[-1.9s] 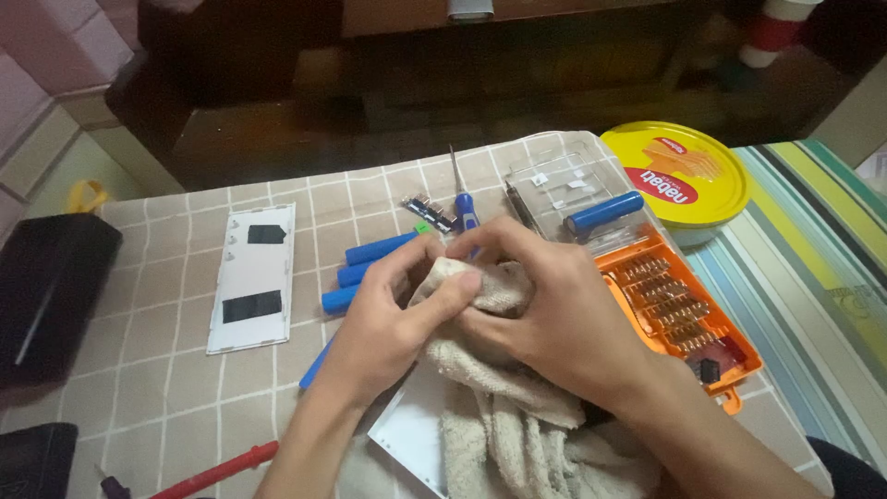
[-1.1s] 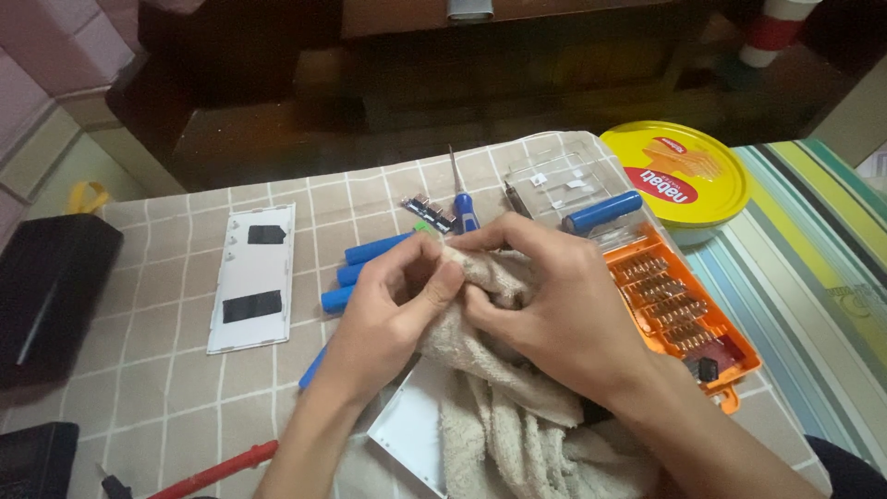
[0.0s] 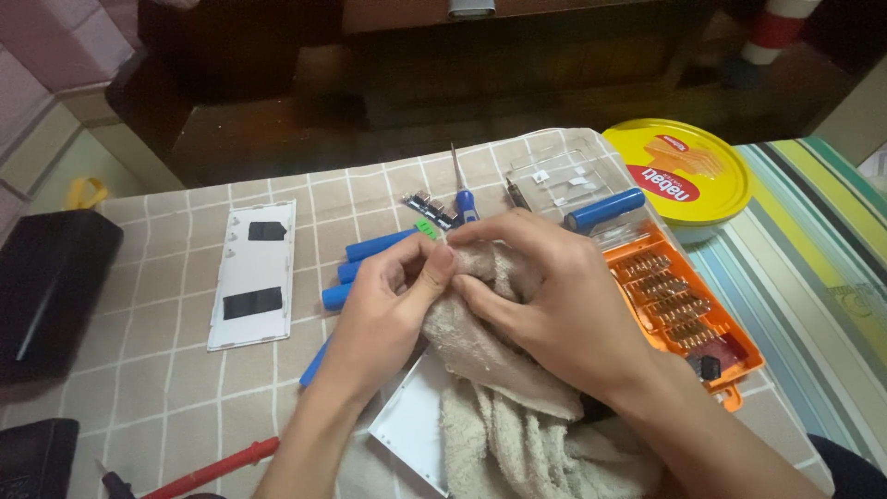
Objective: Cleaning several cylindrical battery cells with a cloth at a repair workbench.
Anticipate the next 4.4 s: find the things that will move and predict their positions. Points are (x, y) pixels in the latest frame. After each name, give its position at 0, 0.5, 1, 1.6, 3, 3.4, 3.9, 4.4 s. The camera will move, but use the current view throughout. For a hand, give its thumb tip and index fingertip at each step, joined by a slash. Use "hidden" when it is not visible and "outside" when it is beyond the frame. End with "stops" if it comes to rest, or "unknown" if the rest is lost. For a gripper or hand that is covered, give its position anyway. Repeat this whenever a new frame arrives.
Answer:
left hand: (451, 247)/(466, 286) (444, 244)/(467, 281) (444, 245)/(468, 274) (436, 240)/(463, 278) (445, 247)/(466, 280) (476, 274)/(471, 252) (457, 260)/(471, 260) (473, 266)/(479, 264)
right hand: (462, 289)/(455, 245) (463, 291)/(457, 250) (462, 298)/(455, 250) (451, 307)/(450, 250) (468, 306)/(461, 248) (476, 298)/(459, 245) (474, 297)/(464, 243) (485, 301)/(469, 255)

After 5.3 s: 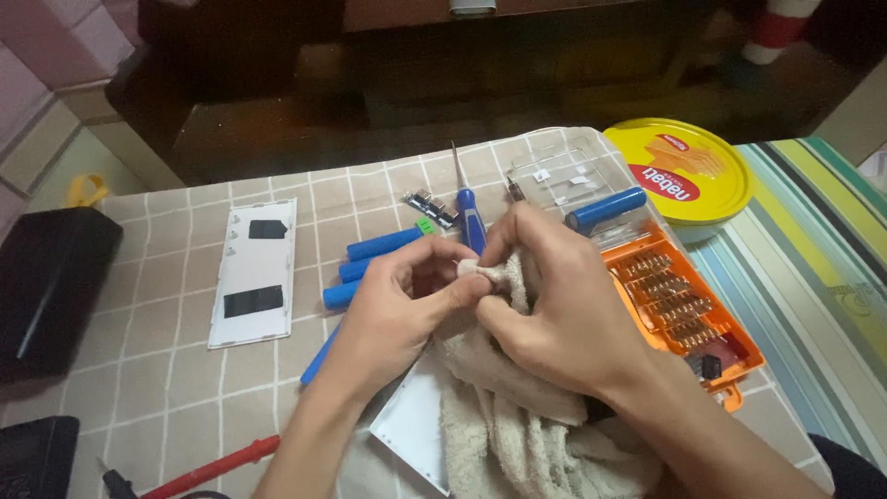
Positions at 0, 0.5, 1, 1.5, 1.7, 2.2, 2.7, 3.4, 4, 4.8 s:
left hand: (492, 280)/(489, 268) (467, 264)/(473, 244) (465, 269)/(476, 250) (444, 249)/(466, 281) (445, 252)/(467, 281) (452, 252)/(462, 285) (450, 253)/(468, 282) (473, 271)/(471, 289) (453, 239)/(472, 284) (464, 254)/(477, 297)
right hand: (485, 299)/(487, 270) (495, 287)/(488, 214) (498, 286)/(488, 238) (467, 295)/(475, 241) (461, 296)/(466, 233) (466, 302)/(465, 241) (456, 293)/(463, 237) (458, 279)/(475, 248) (482, 296)/(487, 256) (466, 295)/(474, 255)

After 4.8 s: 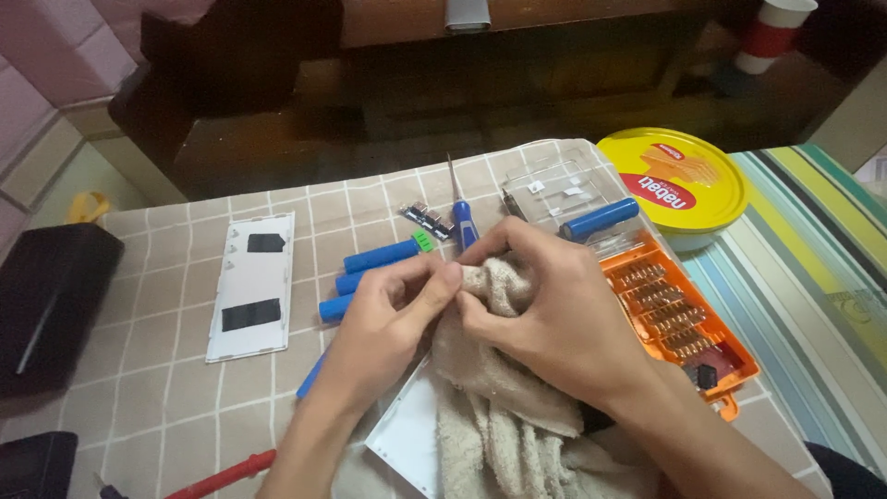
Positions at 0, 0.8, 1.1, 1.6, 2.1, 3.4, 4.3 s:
beige cloth: (496, 391) (501, 394) (497, 394) (504, 390) (491, 381) (485, 308) (490, 304)
blue cylindrical battery cell: hidden (436, 271) (422, 270) (423, 287) (420, 281) (426, 259) (433, 263)
left hand: (457, 267)/(472, 309) (414, 249)/(440, 263) (397, 242)/(421, 254) (396, 243)/(433, 283) (382, 228)/(411, 287) (395, 216)/(427, 268) (409, 217)/(438, 269)
right hand: (460, 308)/(467, 269) (461, 297)/(471, 267) (444, 333)/(458, 276) (470, 277)/(469, 265) (455, 300)/(451, 271) (491, 239)/(492, 236) (486, 264)/(499, 254)

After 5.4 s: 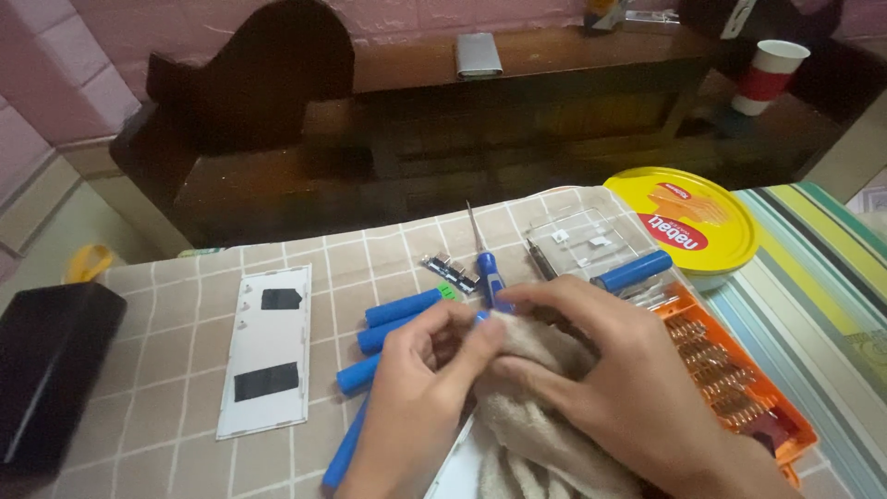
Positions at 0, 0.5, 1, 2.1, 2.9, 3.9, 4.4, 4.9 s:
beige cloth: (535, 421) (531, 419) (540, 427) (540, 432) (543, 428) (540, 444) (540, 442) (548, 441)
left hand: (498, 320)/(514, 337) (485, 319)/(510, 316) (488, 316)/(504, 381) (486, 329)/(515, 347) (520, 341)/(514, 321) (504, 324)/(506, 317) (508, 327)/(511, 306) (514, 331)/(513, 309)
right hand: (497, 378)/(497, 301) (505, 374)/(507, 312) (502, 391)/(496, 318) (502, 391)/(500, 331) (534, 368)/(506, 319) (515, 352)/(514, 314) (512, 360)/(504, 311) (514, 365)/(506, 309)

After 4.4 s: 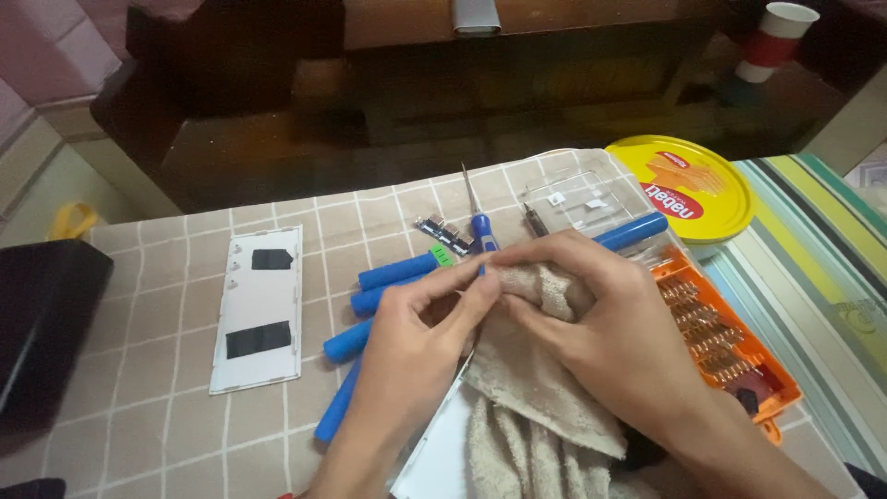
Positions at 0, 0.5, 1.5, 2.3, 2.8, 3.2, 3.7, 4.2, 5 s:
blue cylindrical battery cell: hidden hidden (462, 286) (478, 267) hidden hidden hidden hidden hidden
left hand: (497, 278)/(501, 261) (503, 283)/(503, 265) (431, 257)/(481, 275) (466, 256)/(499, 283) (458, 254)/(494, 297) (460, 258)/(498, 274) (469, 258)/(508, 308) (476, 272)/(509, 296) (479, 263)/(506, 260)
right hand: (500, 311)/(493, 264) (503, 317)/(496, 263) (487, 356)/(514, 327) (497, 320)/(484, 271) (481, 331)/(492, 259) (488, 330)/(482, 273) (485, 337)/(501, 285) (487, 330)/(501, 289) (534, 323)/(510, 262)

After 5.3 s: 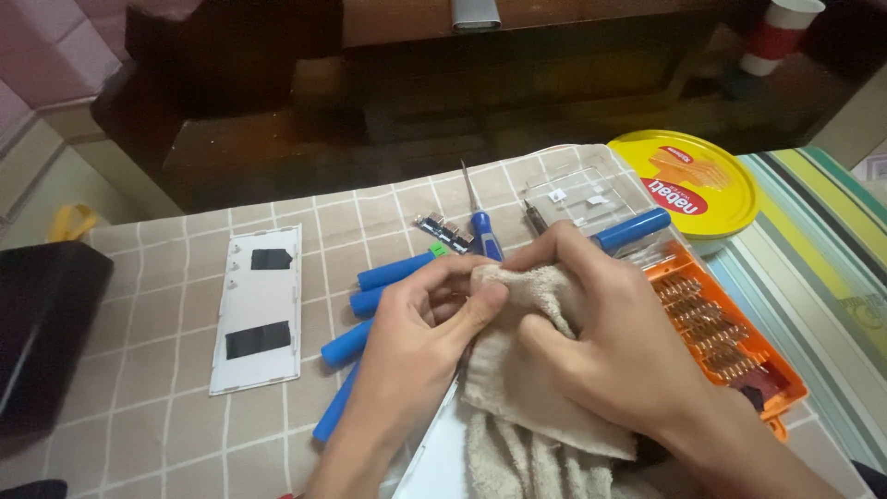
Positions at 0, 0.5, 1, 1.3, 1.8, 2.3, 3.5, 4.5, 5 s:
left hand: (509, 290)/(504, 272) (492, 270)/(510, 272) (505, 288)/(509, 276) (519, 302)/(506, 270) (493, 267)/(504, 289) (474, 257)/(495, 313) (439, 251)/(475, 299) (454, 266)/(491, 298) (484, 269)/(511, 290)
right hand: (533, 326)/(515, 273) (511, 333)/(513, 280) (531, 329)/(510, 277) (525, 315)/(493, 259) (491, 313)/(495, 254) (487, 319)/(483, 275) (483, 350)/(491, 286) (499, 323)/(476, 271) (491, 327)/(481, 268)

